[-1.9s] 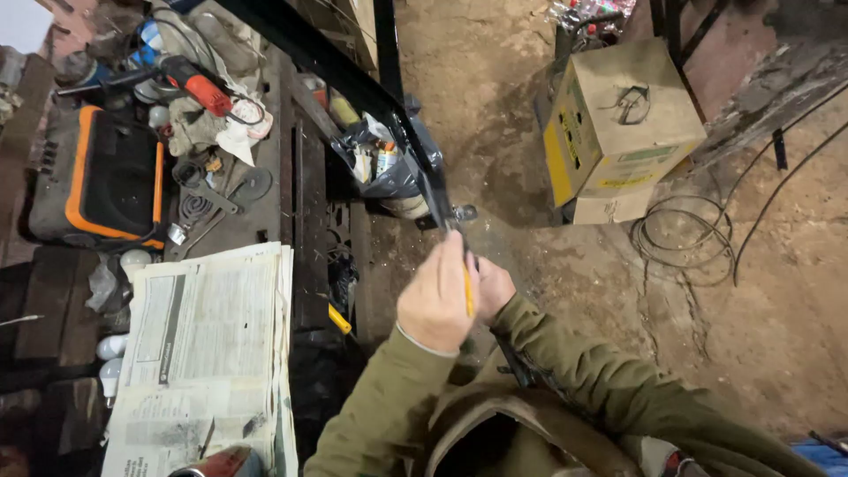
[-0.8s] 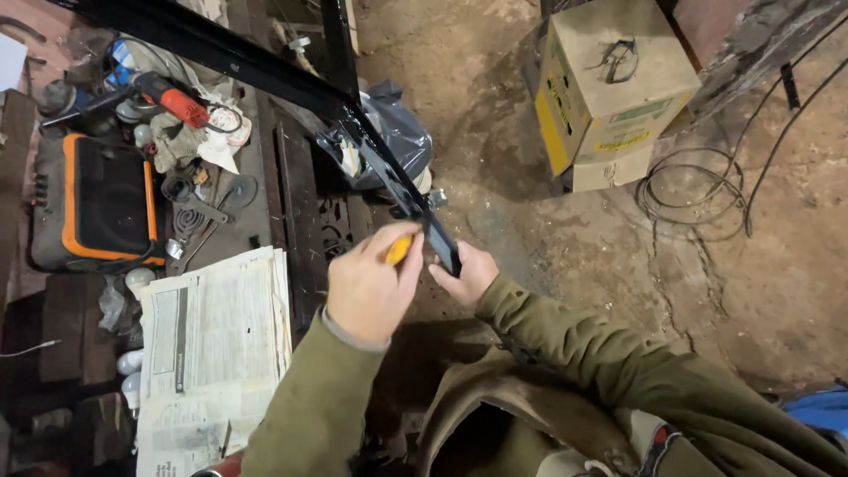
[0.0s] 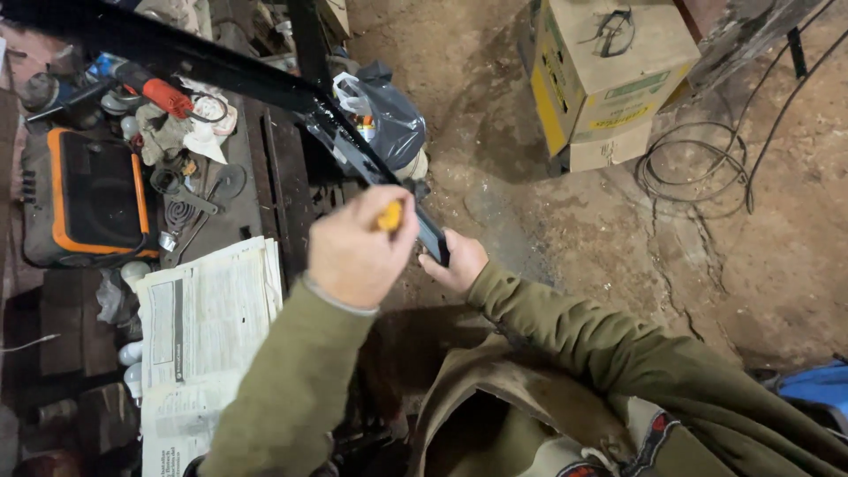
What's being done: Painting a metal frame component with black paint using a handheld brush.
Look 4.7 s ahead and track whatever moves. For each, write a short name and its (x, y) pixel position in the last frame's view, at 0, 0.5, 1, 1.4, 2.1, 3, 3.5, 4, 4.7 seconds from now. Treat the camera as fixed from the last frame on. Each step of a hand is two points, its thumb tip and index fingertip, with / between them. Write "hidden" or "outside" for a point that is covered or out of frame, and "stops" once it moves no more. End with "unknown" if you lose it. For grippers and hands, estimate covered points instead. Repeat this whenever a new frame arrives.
yellow-handled paintbrush: (384, 204) (428, 247) (409, 260) (368, 244) (374, 217) (375, 200) (389, 225) (385, 226) (420, 248)
left hand: (411, 201)/(400, 196) (445, 260)/(435, 238) (421, 270)/(410, 245) (379, 242)/(365, 230) (382, 219)/(374, 204) (370, 213)/(366, 179) (372, 230)/(372, 201) (381, 235)/(378, 212) (427, 273)/(424, 237)
right hand: (423, 259)/(436, 244) (426, 281)/(428, 258) (426, 253)/(435, 249) (422, 258)/(433, 248) (421, 256)/(437, 244) (421, 257)/(441, 247) (421, 261)/(440, 250) (422, 257)/(443, 247) (428, 270)/(434, 242)

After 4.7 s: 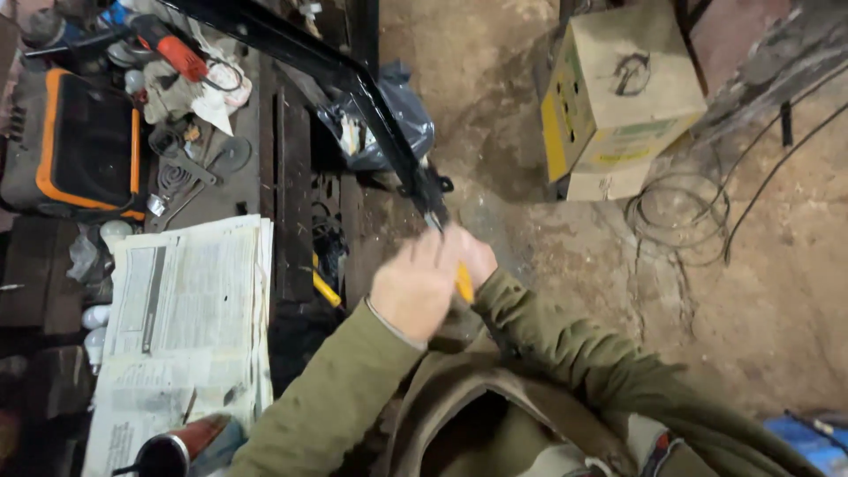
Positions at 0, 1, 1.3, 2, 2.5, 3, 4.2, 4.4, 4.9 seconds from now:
black Y-shaped metal frame: (382, 119) (462, 121) (485, 84) (496, 165) (501, 160) (501, 160) (419, 98) (422, 111) (426, 126)
yellow-handled paintbrush: (444, 238) (320, 234) (208, 381) outside outside outside outside (183, 395) (359, 194)
left hand: (447, 264)/(450, 228) (303, 250)/(314, 232) (161, 418)/(188, 387) outside outside outside outside (162, 396)/(179, 387) (373, 212)/(351, 180)
right hand: (431, 268)/(441, 242) (458, 258)/(470, 254) (470, 225)/(490, 241) (477, 160)/(494, 175) (495, 150)/(503, 166) (496, 143)/(507, 162) (433, 244)/(438, 249) (434, 254)/(441, 259) (444, 276)/(452, 277)

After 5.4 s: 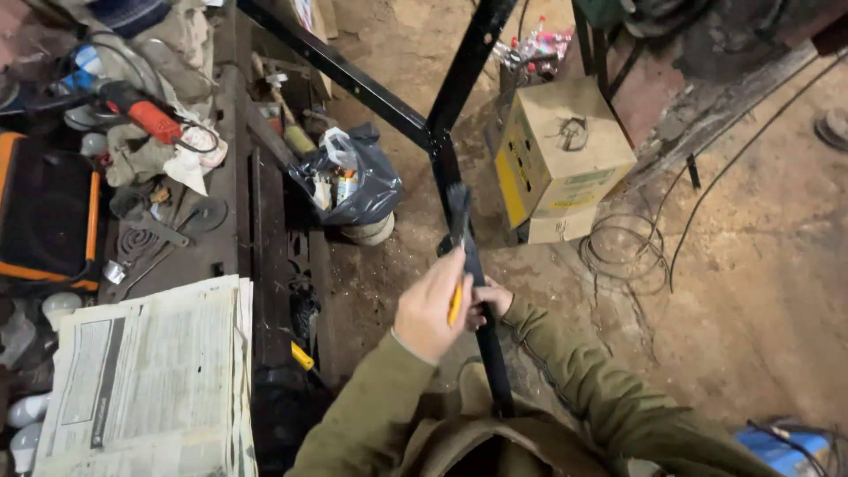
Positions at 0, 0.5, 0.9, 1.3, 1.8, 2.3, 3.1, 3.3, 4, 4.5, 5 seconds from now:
black Y-shaped metal frame: (447, 172) (444, 161) (435, 169) (436, 168) (439, 171) (443, 164) (495, 132) (506, 173) (535, 185) (506, 166) (488, 150)
yellow-handled paintbrush: (458, 254) (437, 272) (434, 224) (426, 202) (417, 293) (418, 311) (333, 357) (345, 350) (408, 320) (374, 367) (357, 365)
left hand: (466, 276)/(458, 247) (440, 275)/(439, 264) (437, 217)/(430, 216) (428, 192)/(423, 192) (423, 299)/(415, 278) (420, 329)/(413, 310) (336, 368)/(333, 350) (347, 359)/(342, 346) (408, 324)/(411, 309) (370, 365)/(372, 350) (360, 381)/(365, 366)
right hand: (469, 299)/(471, 296) (468, 300)/(466, 296) (465, 308)/(463, 299) (463, 308)/(468, 303) (462, 303)/(466, 299) (461, 302)/(466, 298) (462, 283)/(478, 284) (473, 314)/(491, 311) (498, 331)/(510, 327) (479, 320)/(483, 325) (455, 325)/(469, 326)

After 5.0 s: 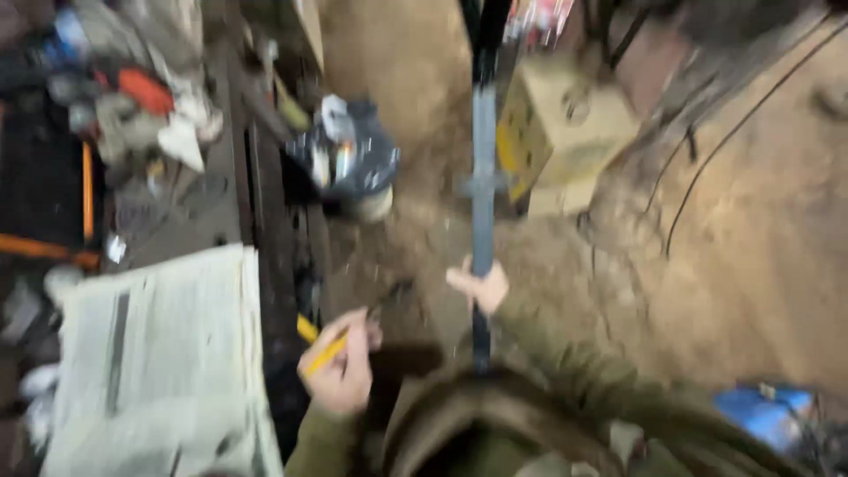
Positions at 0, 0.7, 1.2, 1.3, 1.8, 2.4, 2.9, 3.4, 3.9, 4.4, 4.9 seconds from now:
black Y-shaped metal frame: (484, 113) (463, 127) (466, 138) (461, 127) (457, 135) (458, 130) (457, 128) (457, 128) (456, 134) (463, 125) (461, 126)
yellow-handled paintbrush: (358, 327) (442, 174) (448, 170) (429, 143) (465, 148) (433, 153) (448, 168) (438, 151) (448, 132) (462, 217) (464, 243)
left hand: (361, 342)/(365, 328) (449, 187)/(444, 164) (451, 160)/(451, 147) (436, 141)/(440, 137) (466, 153)/(463, 128) (439, 153)/(442, 143) (444, 170)/(444, 162) (442, 161)/(440, 152) (462, 155)/(460, 129) (466, 225)/(470, 196) (469, 258)/(474, 227)
right hand: (455, 292)/(469, 292) (470, 294)/(478, 295) (470, 292)/(477, 291) (470, 291)/(478, 292) (473, 292)/(481, 292) (472, 290)/(481, 289) (470, 288)/(477, 287) stops

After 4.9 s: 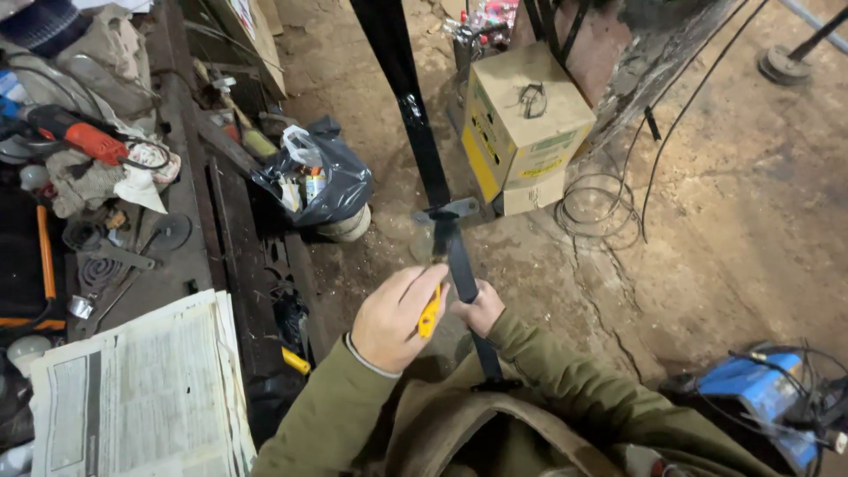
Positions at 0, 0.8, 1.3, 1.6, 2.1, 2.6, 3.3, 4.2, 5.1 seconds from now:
black Y-shaped metal frame: (423, 143) (409, 141) (415, 138) (416, 140) (415, 138) (394, 144) (366, 164) (396, 143) (452, 129)
yellow-handled paintbrush: (436, 276) (463, 263) (408, 270) (408, 280) (424, 264) (408, 230) (472, 306) (451, 298) (382, 295)
left hand: (443, 289)/(443, 258) (469, 293)/(468, 257) (421, 290)/(416, 264) (416, 291)/(413, 265) (429, 283)/(432, 258) (418, 231)/(419, 223) (475, 325)/(474, 293) (445, 331)/(446, 304) (391, 310)/(394, 290)
right hand: (451, 303)/(455, 298) (445, 295)/(441, 289) (451, 303)/(459, 300) (451, 301)/(459, 299) (450, 301)/(451, 295) (447, 315)/(450, 305) (325, 339)/(324, 318) (441, 301)/(440, 296) (453, 311)/(457, 300)

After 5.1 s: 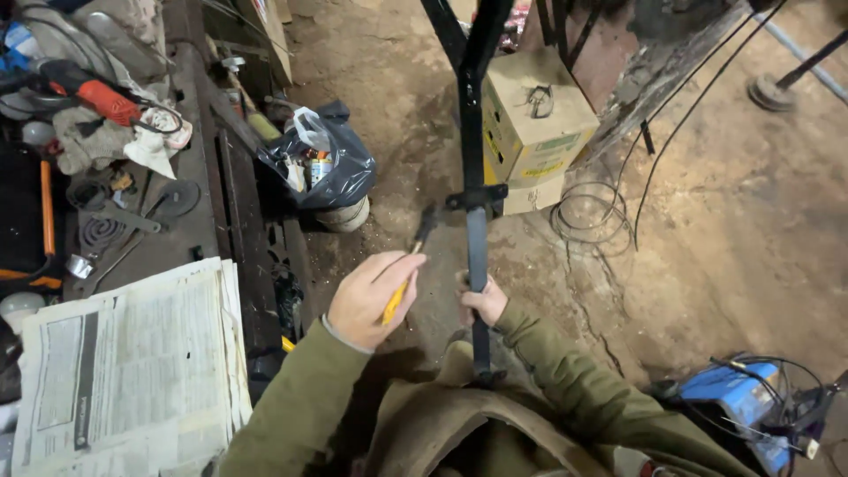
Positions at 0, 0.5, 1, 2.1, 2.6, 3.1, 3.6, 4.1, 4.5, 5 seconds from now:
black Y-shaped metal frame: (470, 119) (499, 137) (529, 152) (467, 117) (464, 115) (479, 122) (485, 142) (475, 142) stops
yellow-handled paintbrush: (409, 265) (398, 246) (407, 247) (318, 395) (335, 380) (355, 360) (388, 289) (402, 311) (402, 314) (368, 321)
left hand: (416, 281)/(423, 259) (386, 245)/(396, 237) (404, 235)/(417, 238) (316, 411)/(313, 388) (337, 393)/(334, 372) (352, 369)/(352, 352) (388, 308)/(386, 282) (404, 316)/(403, 295) (403, 323)/(398, 298) (376, 345)/(368, 320)
right hand: (460, 299)/(465, 288) (473, 323)/(482, 312) (481, 328)/(494, 320) (449, 293)/(464, 288) (451, 286)/(461, 286) (459, 299)/(470, 293) (464, 325)/(475, 313) (458, 323)/(473, 314) (456, 325)/(472, 315) (452, 324)/(466, 314)

